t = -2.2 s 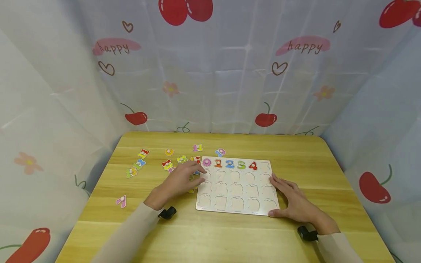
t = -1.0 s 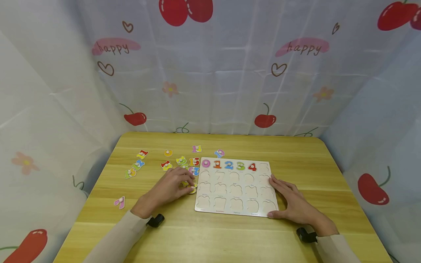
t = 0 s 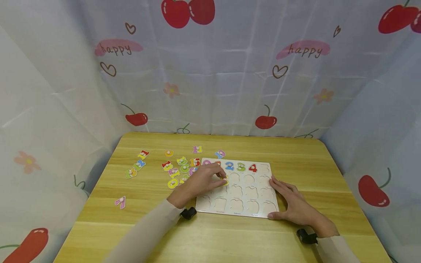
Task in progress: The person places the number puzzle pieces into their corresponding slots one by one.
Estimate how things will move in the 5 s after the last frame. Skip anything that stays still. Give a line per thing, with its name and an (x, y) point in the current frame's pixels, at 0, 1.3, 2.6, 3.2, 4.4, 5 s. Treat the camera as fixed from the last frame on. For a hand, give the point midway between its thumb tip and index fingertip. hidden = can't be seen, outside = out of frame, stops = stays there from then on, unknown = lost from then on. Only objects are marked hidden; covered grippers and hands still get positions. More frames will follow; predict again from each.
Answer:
yellow number 5 puzzle piece: (226, 181) (265, 168) stops
left hand: (228, 181) (267, 168) (261, 167) (234, 158) (173, 154) (171, 153)

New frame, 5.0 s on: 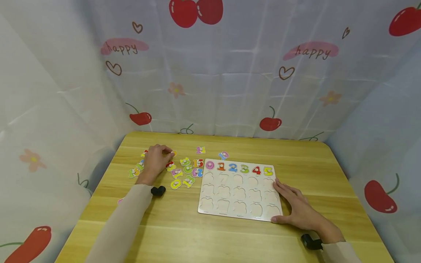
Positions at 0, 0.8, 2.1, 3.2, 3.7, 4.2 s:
orange number 6 puzzle piece: (174, 154) (179, 153) (209, 178) stops
left hand: (174, 153) (180, 152) (211, 176) (212, 176) (206, 176) (180, 179)

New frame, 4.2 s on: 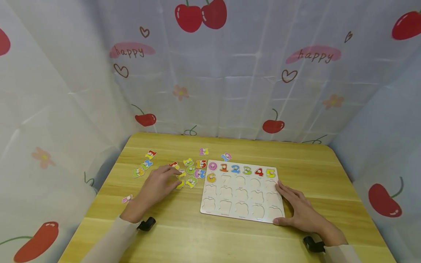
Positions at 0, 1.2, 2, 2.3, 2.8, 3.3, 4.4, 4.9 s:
pink number 7 puzzle piece: (127, 199) (129, 199) (127, 199) (129, 199) (163, 188) (198, 183) hidden (226, 179)
left hand: (183, 179) (137, 198) (131, 199) (136, 196) (168, 187) (202, 181) (231, 179) (231, 181)

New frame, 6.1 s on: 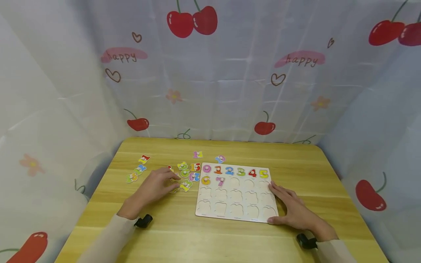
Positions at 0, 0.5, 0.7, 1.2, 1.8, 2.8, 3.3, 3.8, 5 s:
yellow number 8 puzzle piece: (174, 189) (175, 188) (174, 189) (176, 189) (196, 186) (235, 185) stops
left hand: (181, 184) (176, 189) (175, 189) (177, 188) (198, 185) (236, 183) (237, 182) (239, 184) (202, 173)

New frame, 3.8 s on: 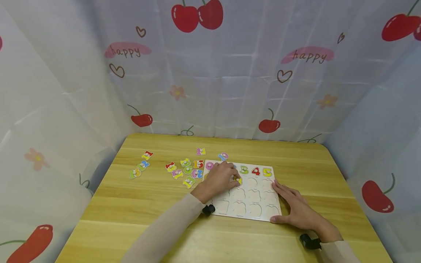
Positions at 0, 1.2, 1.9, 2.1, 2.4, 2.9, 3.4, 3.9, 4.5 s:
green number 9 puzzle piece: (188, 170) hidden (189, 170) (189, 171) (191, 170) (200, 169) (232, 176) (250, 183) (253, 183)
left hand: (242, 182) (205, 170) (192, 170) (191, 170) (192, 169) (205, 168) (233, 173) (254, 182) (257, 183)

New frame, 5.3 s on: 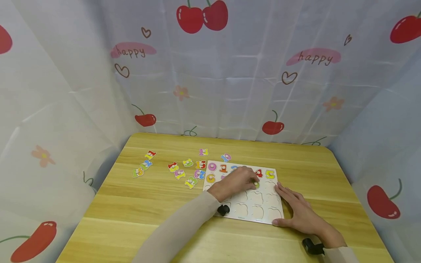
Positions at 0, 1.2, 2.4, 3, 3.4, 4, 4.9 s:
blue and pink number 10 puzzle piece: (226, 158) (226, 158) (226, 158) (226, 158) (226, 157) (242, 164) (268, 186)
left hand: (260, 185) (258, 186) (235, 158) (230, 157) (229, 155) (244, 162) (271, 184)

